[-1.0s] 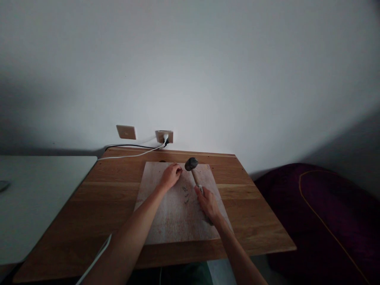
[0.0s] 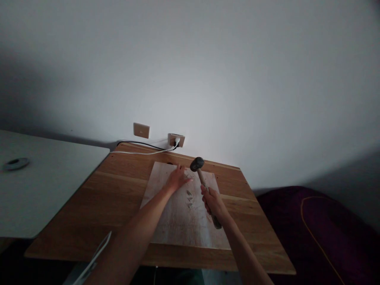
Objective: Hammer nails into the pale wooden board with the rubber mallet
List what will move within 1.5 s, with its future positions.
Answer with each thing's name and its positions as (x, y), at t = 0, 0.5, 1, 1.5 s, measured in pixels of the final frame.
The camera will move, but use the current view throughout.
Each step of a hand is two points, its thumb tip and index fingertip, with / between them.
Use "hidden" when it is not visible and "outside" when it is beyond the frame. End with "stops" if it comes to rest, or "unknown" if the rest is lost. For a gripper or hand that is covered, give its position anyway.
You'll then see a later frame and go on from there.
rubber mallet with black head: (203, 184) (208, 180) (203, 187) (209, 179)

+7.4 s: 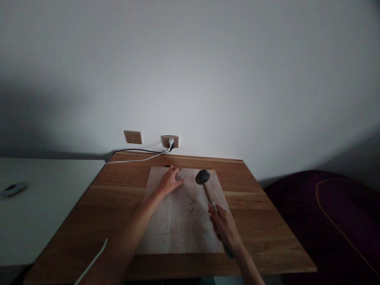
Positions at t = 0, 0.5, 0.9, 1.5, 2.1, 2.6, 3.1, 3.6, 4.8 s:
rubber mallet with black head: (210, 201) (197, 189) (201, 189) (201, 197) (193, 186) (199, 197) (194, 192) (197, 188) (226, 219)
left hand: (182, 179)/(181, 172) (183, 178)/(180, 174) (181, 178)/(182, 175) (181, 177)/(180, 177) (183, 181)/(180, 167) (181, 177)/(182, 177) (182, 178)/(180, 174) (185, 181)/(180, 166) (155, 184)/(157, 180)
right hand: (208, 203)/(211, 214) (195, 192)/(199, 203) (199, 193)/(201, 202) (199, 198)/(199, 208) (191, 189)/(194, 199) (196, 198)/(198, 207) (192, 194)/(194, 204) (195, 190)/(195, 199) (222, 212)/(215, 218)

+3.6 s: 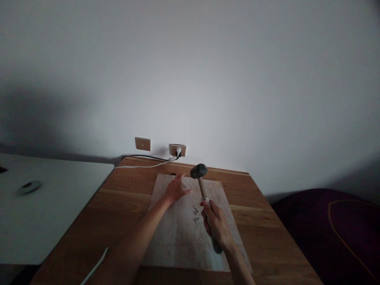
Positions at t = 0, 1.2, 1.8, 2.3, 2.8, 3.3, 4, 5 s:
rubber mallet with black head: (204, 198) (235, 234) (245, 192) (228, 163) (271, 192) (242, 198) (253, 193) (224, 235)
left hand: (190, 190)/(186, 174) (162, 191)/(164, 187) (137, 191)/(138, 190) (137, 191)/(138, 190) (138, 191)/(139, 190) (138, 192)/(140, 191) (138, 192)/(140, 191) (190, 208)/(195, 210)
right hand: (203, 200)/(202, 209) (231, 226)/(222, 231) (242, 193)/(237, 185) (235, 182)/(218, 163) (250, 179)/(246, 188) (232, 192)/(236, 187) (237, 187)/(233, 183) (215, 237)/(214, 223)

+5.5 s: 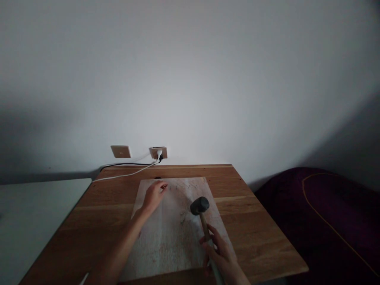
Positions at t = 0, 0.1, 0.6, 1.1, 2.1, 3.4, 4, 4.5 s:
rubber mallet with black head: (207, 234) (206, 234) (205, 234) (204, 231) (179, 209) (180, 208) (208, 231) (208, 232)
left hand: (166, 189)/(170, 188) (164, 185)/(167, 184) (164, 188)/(166, 188) (165, 189)/(168, 190) (165, 189)/(167, 190) (167, 191)/(164, 178) (181, 217)/(181, 222) (182, 216)/(182, 221)
right hand: (205, 238)/(206, 225) (205, 239)/(205, 226) (205, 242)/(200, 238) (205, 239)/(206, 234) (173, 208)/(176, 211) (174, 210)/(177, 210) (206, 239)/(206, 235) (206, 239)/(205, 234)

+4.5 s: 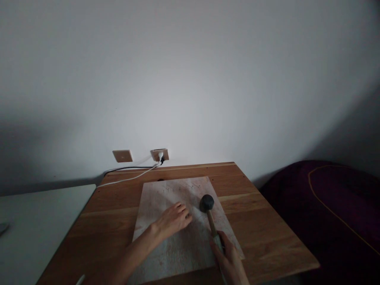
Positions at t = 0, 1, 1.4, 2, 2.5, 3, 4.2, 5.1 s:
rubber mallet with black head: (214, 232) (214, 232) (214, 233) (210, 210) (171, 199) (182, 204) (172, 196) (210, 224)
left hand: (186, 218)/(187, 222) (163, 190)/(164, 188) (163, 191)/(164, 191) (163, 191)/(164, 188) (166, 195)/(161, 181) (164, 193)/(165, 190) (167, 195)/(161, 181) (163, 191)/(162, 183)
right hand: (212, 239)/(211, 234) (212, 239)/(211, 233) (210, 237)/(211, 230) (202, 207)/(201, 203) (169, 198)/(171, 202) (176, 195)/(179, 199) (168, 196)/(170, 199) (208, 210)/(205, 213)

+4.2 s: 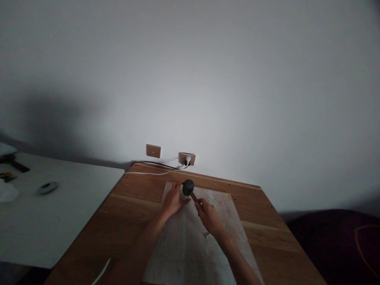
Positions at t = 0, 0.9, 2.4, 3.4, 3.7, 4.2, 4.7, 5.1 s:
rubber mallet with black head: (198, 203) (234, 246) hidden (242, 249) (241, 250) (212, 223) (195, 213) (196, 213)
small metal nail: hidden (209, 235) hidden (180, 192) stops
left hand: (188, 199)/(184, 183) (185, 194)/(184, 185) (206, 232)/(204, 235) (179, 192)/(181, 193) (178, 194)/(181, 194) (178, 194)/(180, 194) (179, 196)/(180, 190) (179, 195)/(181, 190)
right hand: (194, 202)/(195, 205) (234, 230)/(228, 232) unknown

